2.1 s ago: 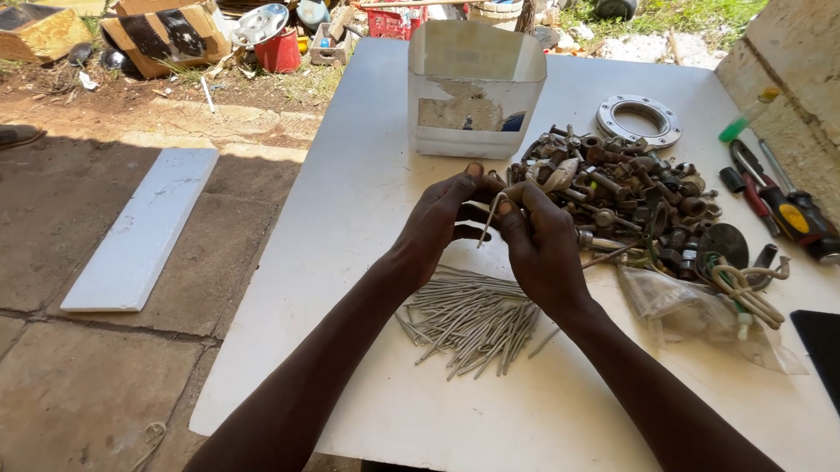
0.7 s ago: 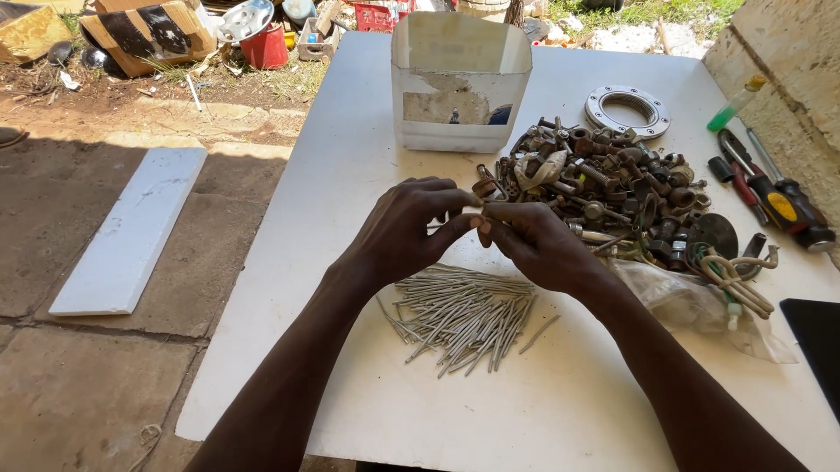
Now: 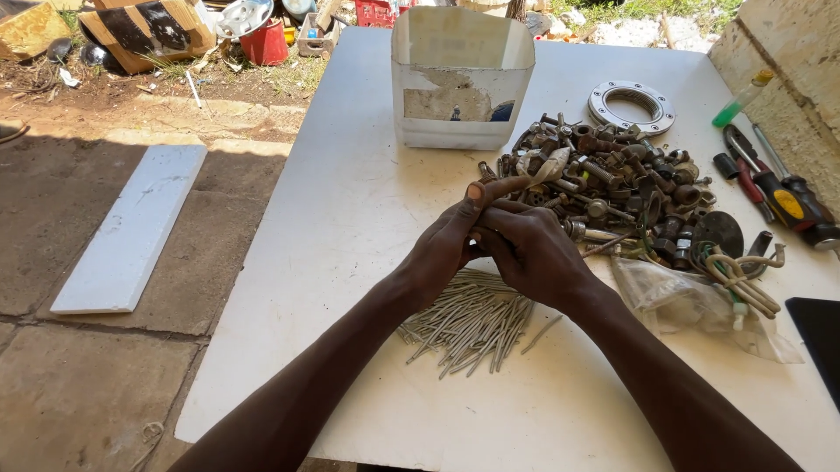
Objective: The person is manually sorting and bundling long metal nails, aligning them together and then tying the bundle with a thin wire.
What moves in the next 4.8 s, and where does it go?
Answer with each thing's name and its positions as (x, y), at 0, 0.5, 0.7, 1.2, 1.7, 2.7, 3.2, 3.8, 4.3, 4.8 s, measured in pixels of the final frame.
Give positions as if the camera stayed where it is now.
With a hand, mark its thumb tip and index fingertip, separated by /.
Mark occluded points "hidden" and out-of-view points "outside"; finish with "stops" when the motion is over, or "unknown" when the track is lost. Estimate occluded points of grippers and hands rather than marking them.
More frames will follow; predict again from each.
short grey wire piece: (481, 209) (489, 205) (493, 203) (501, 187) (482, 196) (494, 206) (499, 195) (489, 201) (486, 224) (499, 199)
left hand: (474, 184)/(523, 175) (446, 183)/(490, 168) (488, 186)/(505, 175) (476, 201)/(502, 191) (459, 193)/(469, 153) (512, 223)/(520, 166) (487, 210)/(508, 199) (469, 215)/(484, 210) (461, 219)/(472, 227) (484, 209)/(507, 218)
right hand: (474, 229)/(465, 234) (470, 214)/(457, 247) (518, 180)/(495, 212) (521, 174)/(502, 206) (508, 195)/(492, 227) (504, 186)/(487, 220) (513, 178)/(495, 213) (509, 187)/(498, 224) (499, 219)/(498, 251) (518, 185)/(497, 208)

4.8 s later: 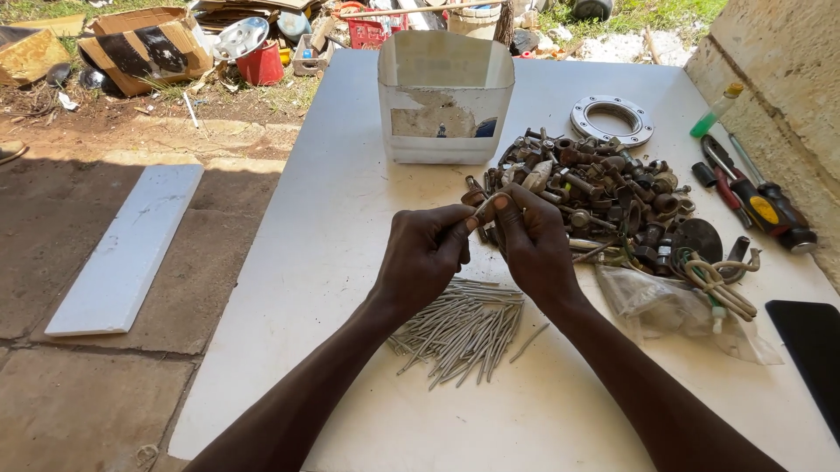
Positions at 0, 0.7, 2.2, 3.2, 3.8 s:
short grey wire piece: (483, 208) (488, 204) (501, 209) hidden hidden
short grey wire piece: hidden hidden (464, 250) (460, 226) (473, 202)
left hand: (468, 219)/(490, 227) (464, 215)/(483, 239) (436, 243)/(450, 248) (448, 223)/(455, 231) (458, 198)/(471, 216)
right hand: (501, 194)/(482, 218) (503, 189)/(482, 214) (485, 206)/(479, 232) (465, 224)/(472, 248) (481, 203)/(472, 226)

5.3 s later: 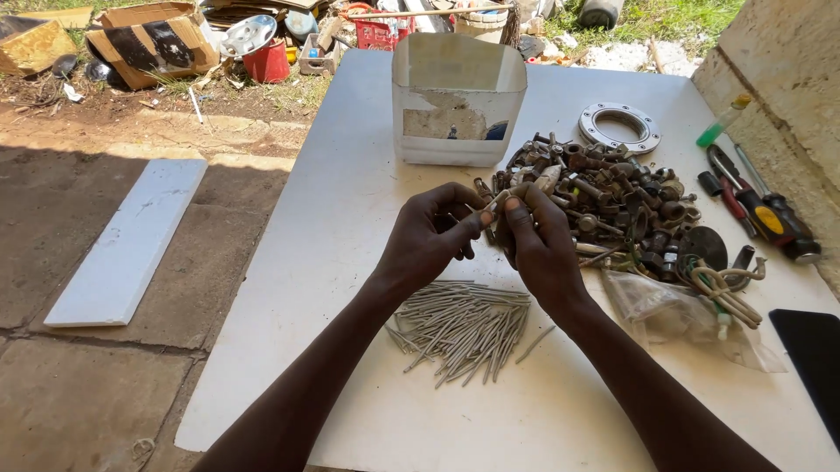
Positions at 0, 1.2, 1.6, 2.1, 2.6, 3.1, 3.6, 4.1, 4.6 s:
short grey wire piece: (491, 205) (463, 206) (465, 201) (466, 194) (458, 202) (467, 218) (484, 219) (488, 222) (492, 218)
left hand: (492, 216)/(492, 203) (451, 209)/(452, 220) (449, 192)/(445, 164) (445, 197)/(453, 204) (452, 201)/(461, 207) (457, 198)/(470, 229) (477, 224)/(487, 249) (481, 226)/(484, 250) (479, 214)/(487, 247)
right hand: (516, 197)/(496, 212) (505, 201)/(492, 228) (516, 194)/(512, 225) (504, 85)/(519, 122) (477, 71)/(466, 65) (491, 209)/(484, 221) (494, 210)/(494, 226) (495, 218)/(500, 233) (501, 214)/(491, 247)

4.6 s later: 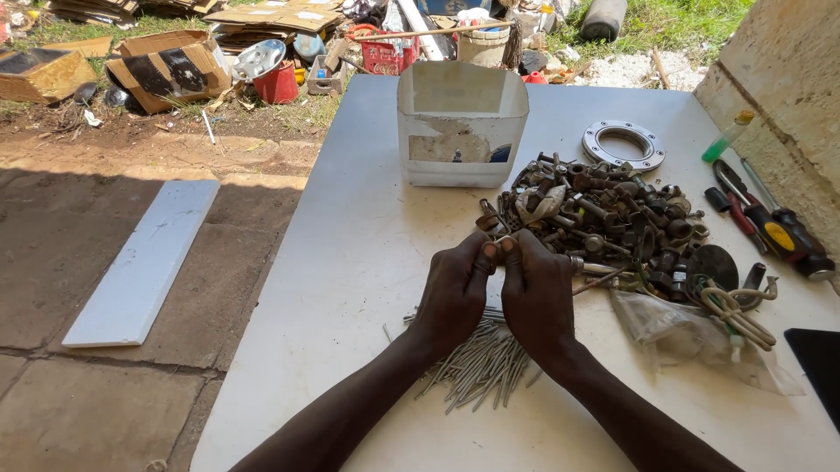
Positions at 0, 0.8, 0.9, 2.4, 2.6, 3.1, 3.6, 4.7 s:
short grey wire piece: (501, 240) (509, 222) (516, 219) (514, 223) (497, 233) (485, 227) (502, 231) (511, 232)
left hand: (489, 237)/(497, 269) (488, 231)/(492, 255) (488, 231)/(494, 255) (490, 243)/(498, 250) (469, 240)/(483, 244) (457, 232)/(457, 243) (488, 250)/(479, 274) (488, 262)/(495, 260)
right hand: (510, 236)/(501, 268) (523, 217)/(502, 231) (535, 209)/(491, 212) (521, 218)/(500, 237) (515, 226)/(505, 256) (509, 238)/(498, 268) (516, 244)/(497, 265) (519, 231)/(497, 249)

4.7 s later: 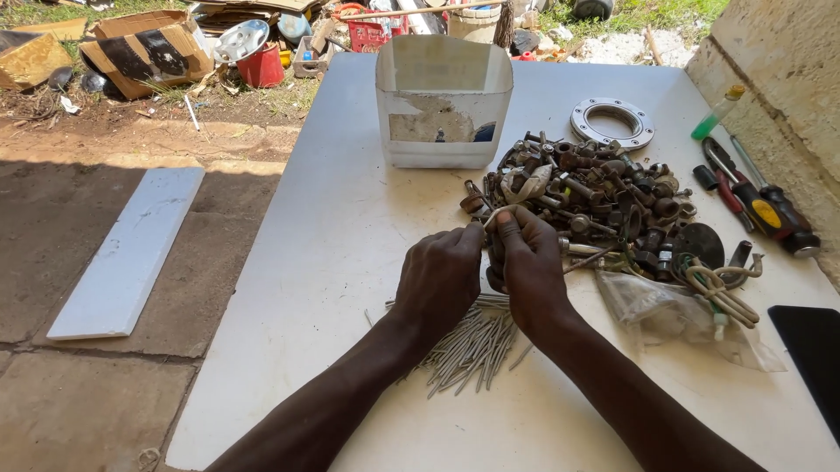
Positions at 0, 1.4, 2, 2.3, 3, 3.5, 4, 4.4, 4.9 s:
short grey wire piece: (496, 214) (470, 211) (482, 219) (516, 219) (466, 83) hidden hidden hidden hidden
thin silver wire piece: hidden hidden hidden hidden hidden hidden (469, 271) (461, 269) (482, 246)
left hand: (472, 245)/(480, 243) (447, 227)/(455, 236) (471, 241)/(474, 249) (468, 242)/(475, 245) (449, 264)/(452, 266) (433, 256)/(441, 255) (419, 254)/(428, 255) (423, 257)/(430, 261) (464, 253)/(469, 256)
right hand: (504, 213)/(481, 231) (503, 215)/(490, 219) (484, 221)/(469, 225) (525, 197)/(502, 207) (458, 66)/(461, 67) (488, 286)/(475, 280) (498, 257)/(490, 255) (482, 281)/(484, 279) (498, 246)/(498, 244)

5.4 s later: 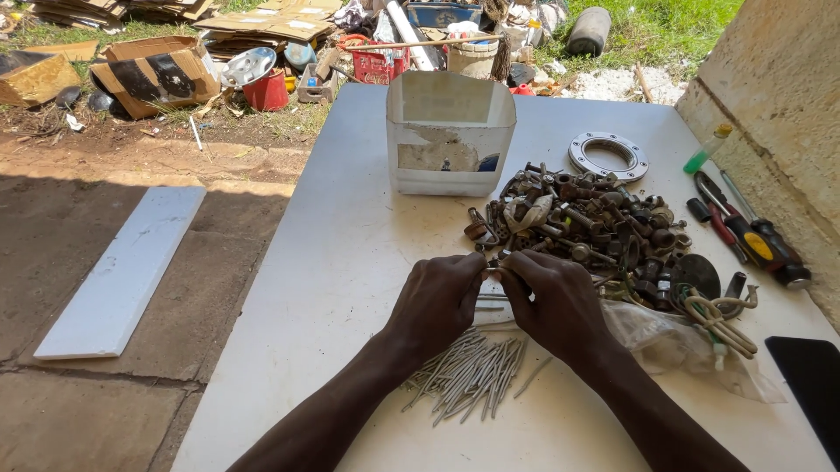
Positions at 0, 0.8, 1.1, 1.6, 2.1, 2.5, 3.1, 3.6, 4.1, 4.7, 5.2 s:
thin silver wire piece: (493, 269) (482, 249) (480, 240) (480, 244) (476, 242) (479, 243) (496, 252) (515, 249) (498, 241) (506, 249) (506, 256)
left hand: (484, 270)/(484, 288) (483, 260)/(485, 267) (477, 253)/(487, 262) (478, 247)/(490, 247) (472, 242)/(482, 254) (480, 244)/(485, 247) (491, 264)/(503, 241) (496, 265)/(518, 247) (451, 246)/(466, 247) (470, 258)/(482, 264) (477, 269)/(481, 277)
right hand: (499, 266)/(501, 280) (490, 243)/(483, 245) (463, 282)/(479, 208) (472, 265)/(479, 226) (474, 254)/(480, 249) (492, 250)/(484, 261) (503, 244)/(486, 256) (522, 227)/(502, 254) (511, 240)/(502, 271) (509, 245)/(524, 278) (506, 250)/(528, 284)

